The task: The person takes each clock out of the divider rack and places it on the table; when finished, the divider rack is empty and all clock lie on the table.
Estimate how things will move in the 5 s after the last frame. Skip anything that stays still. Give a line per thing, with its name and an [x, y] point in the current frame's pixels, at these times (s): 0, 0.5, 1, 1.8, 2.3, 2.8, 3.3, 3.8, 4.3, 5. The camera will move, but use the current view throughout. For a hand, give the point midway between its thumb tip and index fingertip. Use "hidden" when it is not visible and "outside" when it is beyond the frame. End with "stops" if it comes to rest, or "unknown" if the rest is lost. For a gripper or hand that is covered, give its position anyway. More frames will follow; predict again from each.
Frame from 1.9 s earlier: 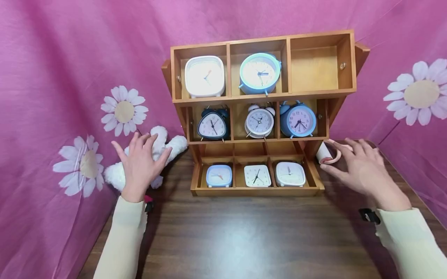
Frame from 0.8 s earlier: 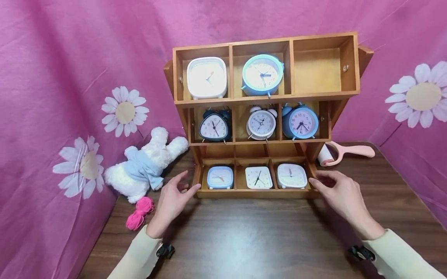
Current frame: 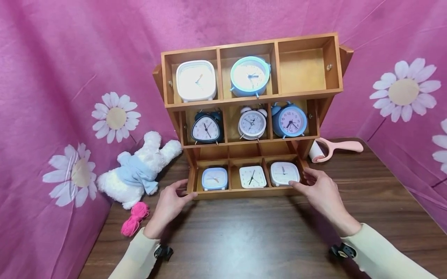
white rounded alarm clock: [285, 174] [284, 173] [282, 172] [281, 169] [280, 169] [283, 168] [285, 171] [296, 172] [318, 171] [339, 173]
right hand: [303, 177] [294, 176] [292, 175] [289, 177] [288, 174] [291, 172] [295, 175] [306, 177] [329, 176] [354, 178]

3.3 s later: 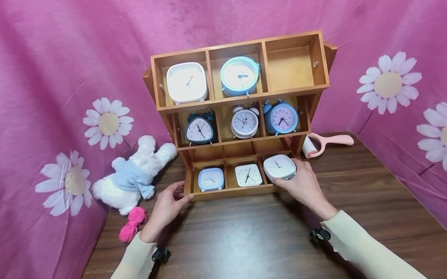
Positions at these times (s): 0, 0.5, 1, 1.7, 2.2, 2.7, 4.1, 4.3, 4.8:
white rounded alarm clock: [279, 167] [290, 168] [310, 166] [331, 167] [329, 172] [327, 172] [325, 171] stops
right hand: [289, 171] [300, 172] [322, 170] [346, 171] [343, 176] [341, 176] [343, 174] [345, 174] [344, 171]

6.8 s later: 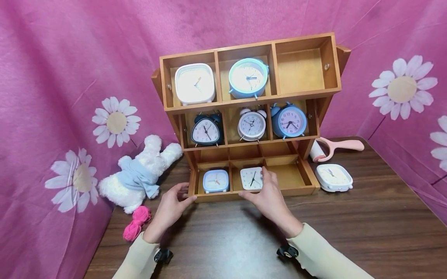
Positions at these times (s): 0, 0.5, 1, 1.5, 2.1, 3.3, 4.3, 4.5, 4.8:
white square alarm clock: [252, 178] [252, 178] [250, 178] [249, 176] [248, 175] [247, 173] [264, 178] [272, 179] [284, 181]
right hand: [258, 181] [254, 179] [255, 177] [257, 176] [254, 176] [254, 174] [273, 178] [282, 179] [293, 181]

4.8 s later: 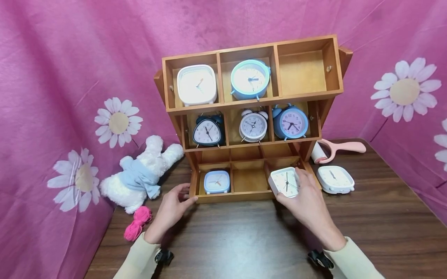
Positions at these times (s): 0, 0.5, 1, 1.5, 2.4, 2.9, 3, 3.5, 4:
white square alarm clock: [285, 182] [312, 176] [335, 175] [362, 169] [366, 174] stops
right hand: [294, 183] [323, 175] [350, 173] [379, 167] [383, 172] [382, 175] [383, 174] [388, 171] [366, 171]

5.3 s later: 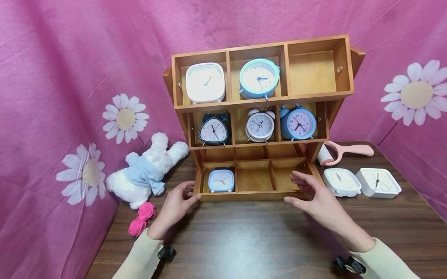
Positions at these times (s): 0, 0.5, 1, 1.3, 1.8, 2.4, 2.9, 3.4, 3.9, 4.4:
small light blue square alarm clock: [221, 181] [221, 181] [221, 181] [221, 181] [221, 180] [217, 180] [215, 179] stops
right hand: [294, 186] [260, 184] [241, 177] [233, 177] [225, 179] [220, 179] [219, 179] stops

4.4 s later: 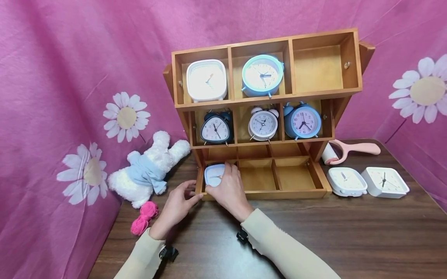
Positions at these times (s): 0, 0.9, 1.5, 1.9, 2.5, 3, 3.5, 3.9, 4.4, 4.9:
small light blue square alarm clock: [216, 175] [209, 183] [211, 184] [212, 188] [212, 197] [212, 208] [214, 211] stops
right hand: [220, 176] [214, 182] [215, 184] [216, 187] [216, 196] [217, 207] [219, 211] [220, 212] [218, 212] [217, 208]

